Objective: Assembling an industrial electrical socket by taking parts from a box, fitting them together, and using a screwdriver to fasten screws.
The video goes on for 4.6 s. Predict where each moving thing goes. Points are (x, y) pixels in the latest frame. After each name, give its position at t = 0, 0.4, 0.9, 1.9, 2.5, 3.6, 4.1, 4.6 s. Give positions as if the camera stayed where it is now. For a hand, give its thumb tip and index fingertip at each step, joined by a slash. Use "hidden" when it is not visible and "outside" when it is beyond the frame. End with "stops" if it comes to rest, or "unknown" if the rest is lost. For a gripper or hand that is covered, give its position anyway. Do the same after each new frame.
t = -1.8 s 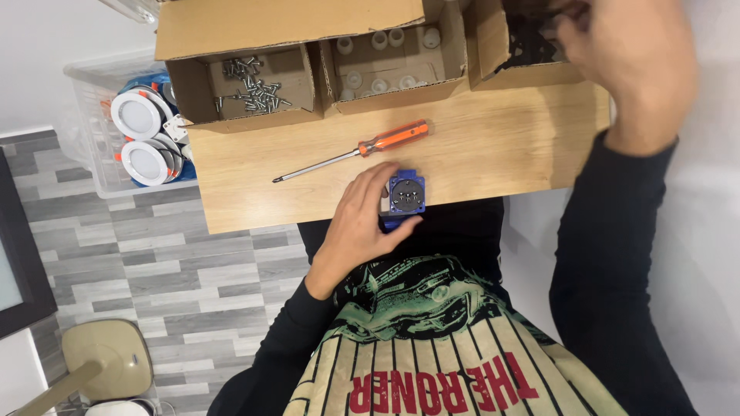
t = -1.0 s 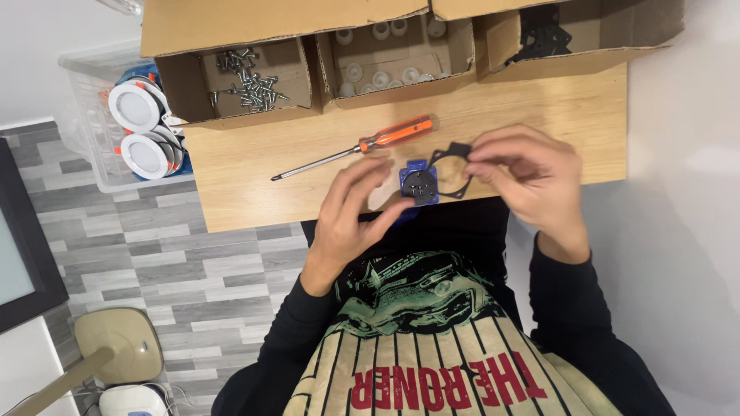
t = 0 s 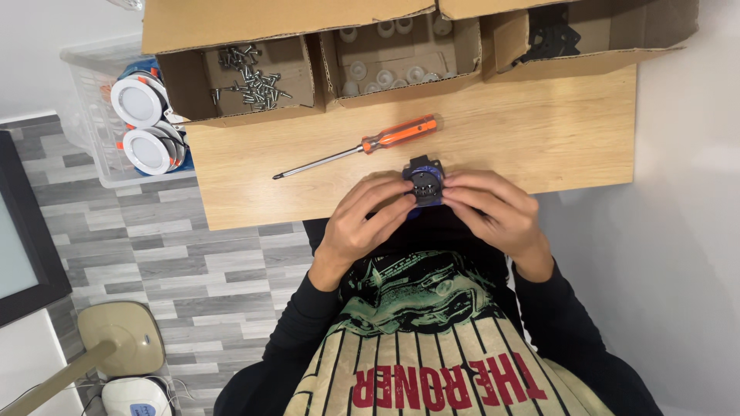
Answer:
blue socket with flip lid: (424, 185) (424, 184) (424, 184) (423, 185) (424, 184) (421, 184) (415, 184) (409, 191)
black rubber gasket: (424, 181) (424, 181) (424, 183) (423, 184) (424, 184) (421, 188) (415, 189) (409, 196)
left hand: (411, 199)/(416, 197) (411, 197)/(414, 197) (409, 198)/(415, 195) (408, 199)/(412, 199) (409, 204)/(414, 202) (424, 201)/(410, 166) (424, 206)/(408, 171) (396, 188)/(394, 182)
right hand: (443, 193)/(444, 191) (441, 195)/(440, 195) (439, 196)/(439, 195) (433, 197)/(435, 197) (437, 199)/(435, 201) (435, 172)/(428, 169) (432, 178)/(429, 177) (431, 190)/(425, 175)

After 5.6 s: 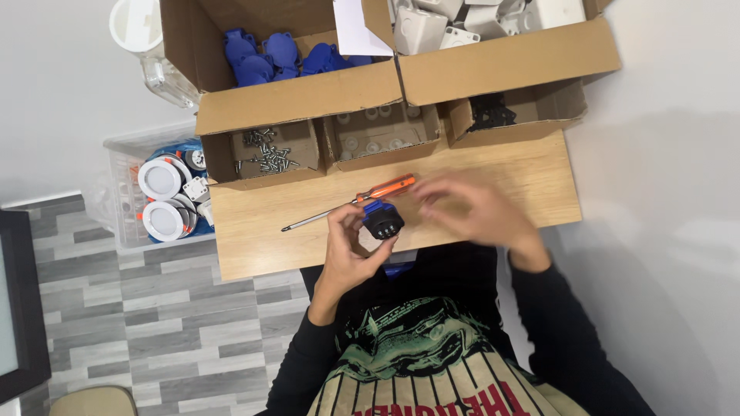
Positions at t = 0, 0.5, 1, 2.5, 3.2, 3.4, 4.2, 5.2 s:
blue socket with flip lid: (382, 220) (380, 224) (381, 224) (382, 224) (412, 227) (421, 225) stops
white socket housing: hidden hidden outside (426, 218) (433, 222) (435, 224) stops
left hand: (395, 238)/(361, 213) (394, 241)/(373, 202) (394, 243)/(373, 204) (390, 240)/(377, 196) (424, 252)/(416, 212) (430, 252)/(423, 210) (430, 247)/(423, 215) (434, 202)/(419, 169)

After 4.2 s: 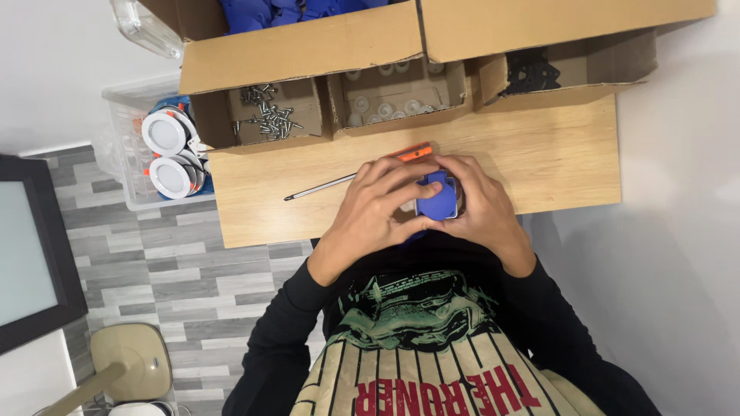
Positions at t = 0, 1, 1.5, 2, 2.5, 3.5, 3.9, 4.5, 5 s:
white socket housing: (451, 199) (452, 205) (450, 205) (451, 204) (451, 205) (446, 211) (439, 196) (426, 196) (424, 201)
white plastic cable gland: hidden hidden hidden hidden hidden (382, 185) (381, 203) (401, 195) (406, 201)
left hand: (442, 226)/(437, 190) (450, 178)/(436, 137) (469, 91)/(421, 90) (468, 61)/(438, 68) (417, 80)/(404, 95) (390, 194)/(388, 178) (406, 209)/(393, 197) (408, 203)/(405, 188) (416, 208)/(411, 193)
right hand: (418, 215)/(437, 155) (412, 216)/(438, 166) (411, 230)/(431, 163) (412, 228)/(432, 163) (412, 230)/(433, 165) (418, 214)/(437, 163) (424, 200)/(439, 159) (430, 215)/(447, 166) (433, 221)/(445, 174)

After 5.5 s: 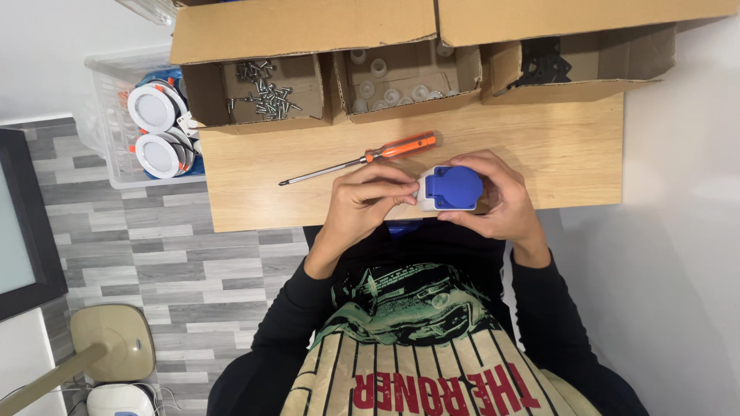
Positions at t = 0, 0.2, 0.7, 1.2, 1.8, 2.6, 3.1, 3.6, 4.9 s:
blue socket with flip lid: (454, 187) (454, 185) (463, 188) (461, 188) (461, 187) (444, 192) (432, 191) stops
orange-handled screwdriver: (371, 156) (371, 156) (371, 156) (371, 156) (371, 156) (371, 156) (363, 159) (174, 155) (189, 110)
left hand: (418, 198)/(418, 189) (416, 194)/(422, 199) (425, 204)/(424, 193) (429, 201)/(419, 179) (422, 199)/(424, 194) (397, 183)/(402, 174) (387, 163)/(395, 135) (137, 163)/outside (175, 117)/(6, 129)
right hand: (439, 214)/(454, 161) (439, 216)/(453, 159) (450, 218)/(463, 160) (445, 217)/(462, 161) (445, 216)/(463, 161) (430, 217)/(444, 167) (421, 211)/(433, 166) stops

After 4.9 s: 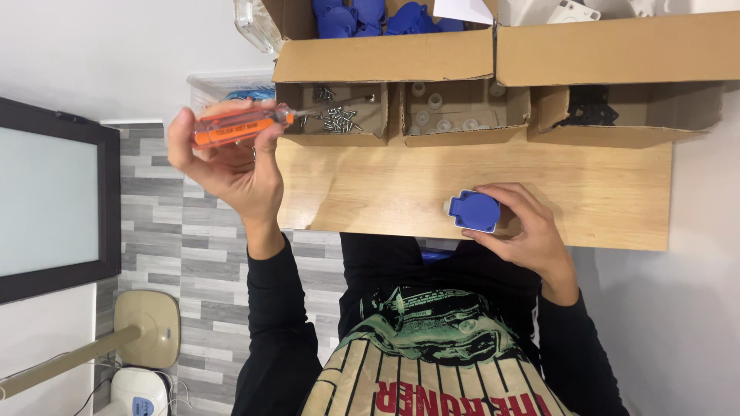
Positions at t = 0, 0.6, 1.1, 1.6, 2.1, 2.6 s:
orange-handled screwdriver: (284, 116) (310, 215) (369, 243) (372, 243) stops
small metal screw: (372, 98) (452, 197) (497, 250) (500, 250) (494, 252) (494, 258)
left hand: (277, 118)/(175, 110) (279, 231)/(187, 220) (348, 255)/(272, 219) (350, 253)/(279, 217) (352, 251)/(279, 215) (354, 249)/(282, 211)
right hand: (464, 230)/(478, 188) (503, 230)/(507, 207) (490, 255)/(498, 247) (499, 253)/(503, 248) (497, 257)/(502, 252) (494, 263)/(500, 262)

